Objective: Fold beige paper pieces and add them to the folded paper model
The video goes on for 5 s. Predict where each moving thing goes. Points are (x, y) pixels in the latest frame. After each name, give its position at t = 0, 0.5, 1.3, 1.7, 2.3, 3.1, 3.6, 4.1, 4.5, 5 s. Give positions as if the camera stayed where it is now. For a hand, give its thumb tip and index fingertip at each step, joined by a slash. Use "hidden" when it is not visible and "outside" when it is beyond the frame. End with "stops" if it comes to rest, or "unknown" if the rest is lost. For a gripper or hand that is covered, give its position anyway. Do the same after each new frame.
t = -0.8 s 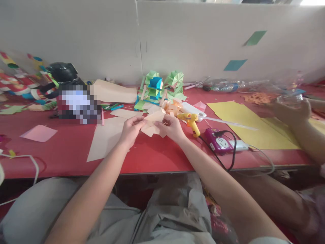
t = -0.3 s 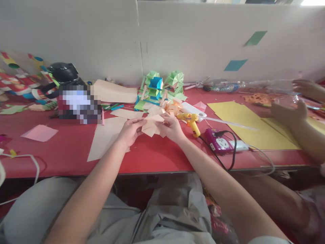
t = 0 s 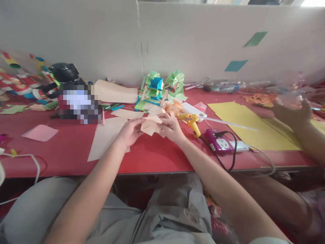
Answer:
small folded beige paper: (152, 124) (151, 124) (153, 125) (155, 125) (154, 123) (156, 124) (156, 124) (157, 124) (155, 125) (155, 118)
left hand: (145, 119)/(145, 119) (146, 118)/(145, 118) (153, 123)/(152, 122) (155, 124)/(155, 123) (153, 120)/(152, 120) (155, 123)/(155, 121) (155, 125)/(153, 122) (156, 125)/(154, 122) (152, 122)/(150, 120) (147, 118)/(144, 116)
right hand: (158, 123)/(155, 127) (160, 124)/(154, 126) (157, 122)/(155, 119) (155, 123)/(153, 119) (156, 120)/(158, 125) (156, 123)/(156, 124) (156, 124)/(155, 124) (157, 125)/(156, 126) (153, 127)/(150, 125) (156, 120)/(161, 124)

